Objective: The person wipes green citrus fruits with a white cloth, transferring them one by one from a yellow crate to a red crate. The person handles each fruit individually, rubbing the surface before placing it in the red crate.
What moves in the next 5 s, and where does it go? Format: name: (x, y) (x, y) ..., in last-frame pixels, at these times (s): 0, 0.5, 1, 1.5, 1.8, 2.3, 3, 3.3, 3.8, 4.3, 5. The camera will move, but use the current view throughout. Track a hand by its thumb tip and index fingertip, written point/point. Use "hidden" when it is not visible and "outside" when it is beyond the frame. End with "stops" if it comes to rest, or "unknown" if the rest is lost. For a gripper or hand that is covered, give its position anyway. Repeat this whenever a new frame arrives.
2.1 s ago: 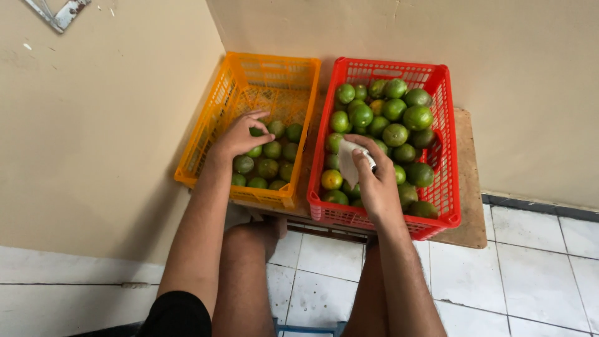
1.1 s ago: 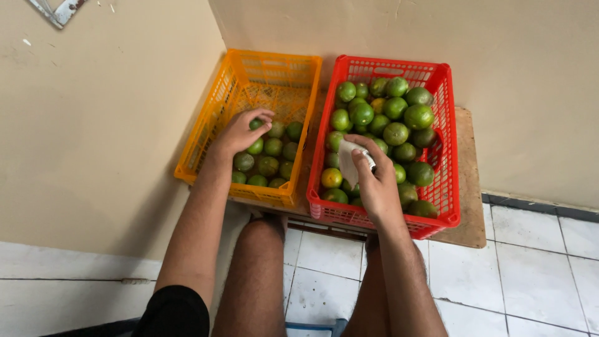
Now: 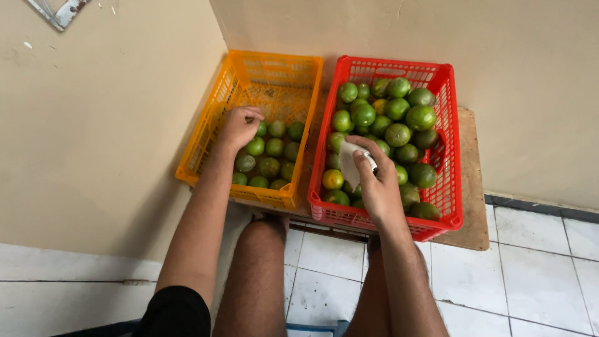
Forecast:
white cloth: (353, 162) (355, 162) (356, 161) (418, 151) (411, 153) (408, 154) (365, 137) (368, 150) (374, 157) (376, 161) (366, 146)
green citrus fruit with pale streaks: (343, 121) (343, 121) (343, 121) (343, 121) (344, 120) (359, 133) (353, 163) (351, 169) (354, 162) (355, 164) (357, 146)
left hand: (258, 120)/(266, 118) (254, 118)/(264, 110) (253, 117)/(261, 105) (325, 124)/(335, 106) (340, 143)/(349, 136) (366, 138)/(359, 120) (355, 180)/(368, 139) (355, 191)/(356, 147) (357, 183)/(362, 139) (355, 182)/(363, 140) (364, 164)/(356, 125)
right hand: (362, 153)/(347, 136) (364, 152)/(347, 135) (365, 153)/(349, 134) (421, 147)/(451, 141) (399, 154)/(443, 138) (410, 158)/(440, 132) (376, 137)/(364, 108) (374, 162)/(380, 124) (370, 161)/(378, 130) (370, 163)/(369, 141) (380, 150)/(366, 128)

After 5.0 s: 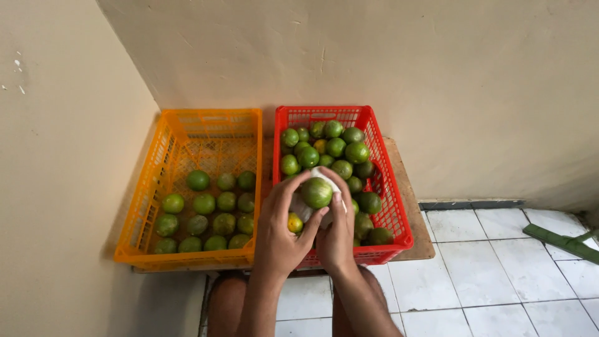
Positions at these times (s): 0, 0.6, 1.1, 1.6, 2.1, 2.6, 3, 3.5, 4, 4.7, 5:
white cloth: (323, 190) (332, 193) (335, 187) (336, 187) (333, 183) (343, 190) (336, 184) (337, 196) (334, 186) (338, 188) (335, 195)
green citrus fruit with pale streaks: (316, 193) (315, 205) (316, 184) (316, 189) (316, 192) (335, 199) (327, 197) (317, 198) (320, 199) (324, 198) (312, 198)
left hand: (326, 208)/(311, 174) (325, 225)/(313, 187) (318, 197)/(309, 168) (322, 205)/(311, 167) (322, 209)/(308, 176) (340, 218)/(323, 186) (334, 212)/(323, 184) (321, 215)/(317, 186) (331, 215)/(306, 192) (324, 216)/(324, 183) (319, 215)/(311, 182)
right hand: (337, 192)/(318, 172) (340, 207)/(321, 179) (340, 196)/(335, 165) (343, 192)/(334, 164) (331, 197)/(325, 168) (365, 208)/(343, 174) (345, 194)/(332, 173) (336, 205)/(328, 179) (344, 195)/(331, 167) (343, 199)/(327, 171) (337, 200)/(322, 177)

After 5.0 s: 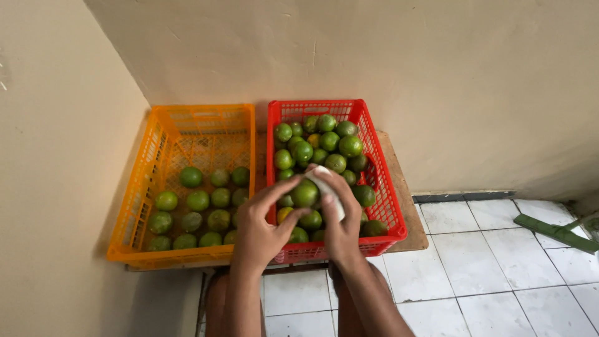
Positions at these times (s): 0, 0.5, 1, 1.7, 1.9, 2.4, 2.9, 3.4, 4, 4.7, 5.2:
white cloth: (327, 189) (324, 183) (334, 191) (332, 180) (327, 186) (341, 183) (334, 187) (328, 186) (309, 205) (304, 195) (282, 193)
green citrus fruit with pale streaks: (304, 193) (323, 201) (315, 195) (313, 191) (319, 191) (325, 195) (313, 189) (324, 198) (326, 192) (329, 179) (297, 198)
left hand: (312, 209)/(302, 176) (331, 221)/(318, 185) (321, 214)/(321, 181) (319, 208)/(313, 180) (325, 205)/(318, 180) (330, 211)/(321, 185) (322, 204)/(310, 175) (328, 215)/(321, 174) (322, 210)/(313, 171) (297, 199)/(303, 165) (275, 204)/(288, 164)
right hand: (328, 194)/(314, 171) (350, 191)/(328, 162) (333, 202)/(332, 169) (337, 189)/(332, 161) (341, 183)/(327, 163) (351, 191)/(340, 160) (334, 198)/(327, 165) (349, 196)/(332, 163) (346, 198)/(323, 175) (331, 188)/(336, 164) (286, 213)/(300, 182)

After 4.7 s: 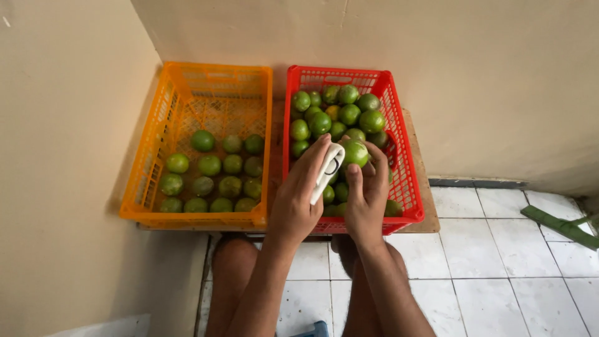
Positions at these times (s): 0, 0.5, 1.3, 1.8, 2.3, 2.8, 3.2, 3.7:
white cloth: (328, 169) (302, 165) (330, 168) (343, 176) (325, 167) (323, 165) (352, 167) (296, 174)
green citrus fruit with pale streaks: (353, 154) (318, 172) (342, 175) (344, 169) (346, 163) (345, 171) (341, 168) (336, 164)
left hand: (319, 173)/(331, 137) (293, 176)/(313, 135) (334, 174)/(342, 142) (358, 184)/(365, 157) (334, 174)/(331, 133) (330, 173)/(331, 137) (352, 180)/(381, 168) (284, 165)/(293, 138)
right hand: (354, 165)/(362, 140) (304, 186)/(322, 155) (319, 182)/(344, 154) (332, 175)/(361, 155) (334, 178)/(359, 151) (338, 187)/(363, 161) (336, 182)/(363, 161) (329, 174)/(353, 151)

